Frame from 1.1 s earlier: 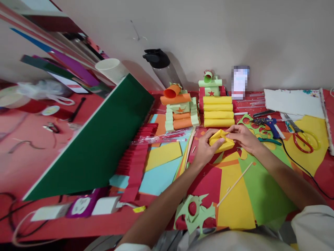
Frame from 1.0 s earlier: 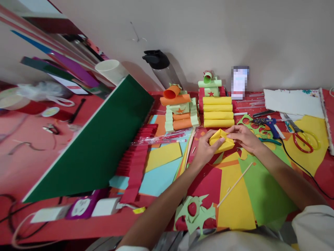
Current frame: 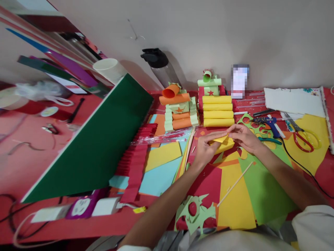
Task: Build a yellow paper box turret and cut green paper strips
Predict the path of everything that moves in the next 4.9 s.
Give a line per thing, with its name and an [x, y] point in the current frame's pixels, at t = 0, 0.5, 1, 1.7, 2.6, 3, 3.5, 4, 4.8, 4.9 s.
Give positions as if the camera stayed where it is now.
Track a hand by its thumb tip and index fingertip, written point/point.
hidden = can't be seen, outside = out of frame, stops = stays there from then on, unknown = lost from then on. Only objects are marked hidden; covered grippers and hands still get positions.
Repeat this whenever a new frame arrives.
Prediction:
yellow folded paper box: [223, 143] [223, 143] [223, 141] [218, 136] [225, 131] [225, 135] [220, 136] [220, 138] [219, 144] [220, 143]
left hand: [221, 140]/[227, 138] [222, 154]/[230, 140] [220, 151]/[226, 138] [208, 128]/[215, 128] [215, 140]/[209, 121] [214, 141]/[211, 122] [219, 145]/[214, 122] [219, 148]/[219, 129] [219, 154]/[221, 133] [221, 154]/[221, 131]
right hand: [227, 136]/[228, 133] [228, 136]/[227, 134] [219, 151]/[219, 129] [223, 145]/[220, 124] [226, 137]/[229, 117] [226, 144]/[227, 127] [231, 141]/[220, 133] [229, 142]/[218, 136] [227, 145]/[216, 137] [229, 144]/[215, 140]

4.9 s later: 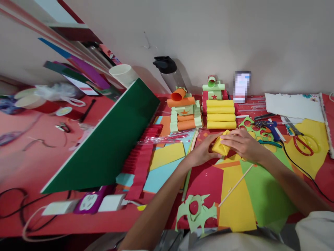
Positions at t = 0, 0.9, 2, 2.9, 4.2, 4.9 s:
left hand: [223, 155]/[223, 133] [217, 141]/[221, 132] [219, 145]/[219, 143] [219, 146]/[220, 137] [219, 145]/[220, 132] [219, 145]/[220, 133]
right hand: [231, 145]/[218, 142] [226, 149]/[218, 133] [232, 138]/[228, 126] [233, 137]/[224, 135] [237, 141]/[217, 134] [232, 139]/[226, 127]

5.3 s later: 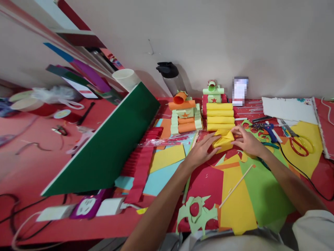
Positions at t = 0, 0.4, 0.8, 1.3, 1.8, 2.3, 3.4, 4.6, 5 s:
blue hot glue gun: [269, 130] [269, 130] [266, 128] [270, 130] [274, 123] [287, 114] [236, 138] stops
left hand: [218, 147]/[221, 136] [217, 147]/[221, 140] [217, 147]/[221, 139] [216, 147]/[220, 137] [216, 147]/[220, 137] [216, 147]/[219, 137] [218, 147]/[215, 132] stops
right hand: [231, 142]/[230, 133] [229, 142]/[226, 134] [256, 131]/[261, 134] [266, 137]/[276, 137] [273, 131]/[276, 130] [284, 125]/[284, 124] [230, 141]/[237, 142] stops

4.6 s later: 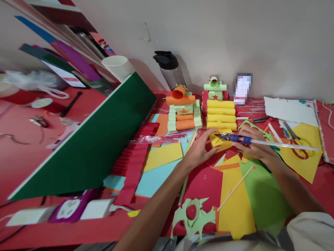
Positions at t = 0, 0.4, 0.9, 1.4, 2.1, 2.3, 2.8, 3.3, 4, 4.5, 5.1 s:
blue hot glue gun: [239, 139] [237, 137] [238, 139] [238, 146] [238, 144] [244, 140] [241, 142] [251, 136] [252, 134] [252, 133] [239, 150]
right hand: [231, 142]/[237, 142] [231, 141]/[238, 142] [231, 142]/[237, 143] [233, 148]/[240, 145] [231, 146]/[241, 146] [236, 144]/[245, 144] [233, 144]/[242, 144] [243, 140]/[251, 141] [245, 138]/[255, 138] [245, 137]/[254, 139] [237, 147]/[241, 147]

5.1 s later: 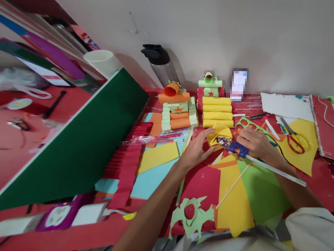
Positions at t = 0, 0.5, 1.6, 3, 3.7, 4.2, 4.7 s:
blue hot glue gun: [236, 148] [240, 147] [248, 134] [241, 139] [238, 138] stops
right hand: [234, 144]/[238, 145] [245, 140]/[242, 142] [240, 138]/[246, 137] [233, 143]/[237, 137] [230, 141]/[236, 139] stops

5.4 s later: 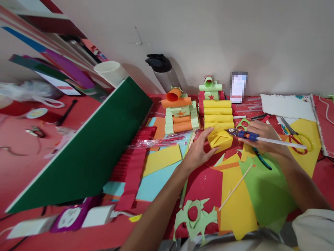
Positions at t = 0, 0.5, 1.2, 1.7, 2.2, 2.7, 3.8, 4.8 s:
blue hot glue gun: [247, 135] [247, 135] [242, 136] [250, 133] [253, 133] [252, 133] [254, 133] [231, 151]
left hand: [217, 148]/[213, 128] [218, 148]/[213, 128] [218, 148]/[213, 128] [217, 148]/[213, 129] [218, 148]/[213, 129] [218, 148]/[213, 129] [220, 150]/[228, 134] [214, 143]/[220, 128]
right hand: [239, 139]/[248, 139] [239, 138]/[248, 137] [234, 139]/[241, 139] [242, 137]/[251, 138] [244, 137]/[252, 138] [243, 138]/[254, 139] [247, 139]/[253, 137] [236, 142]/[239, 148]

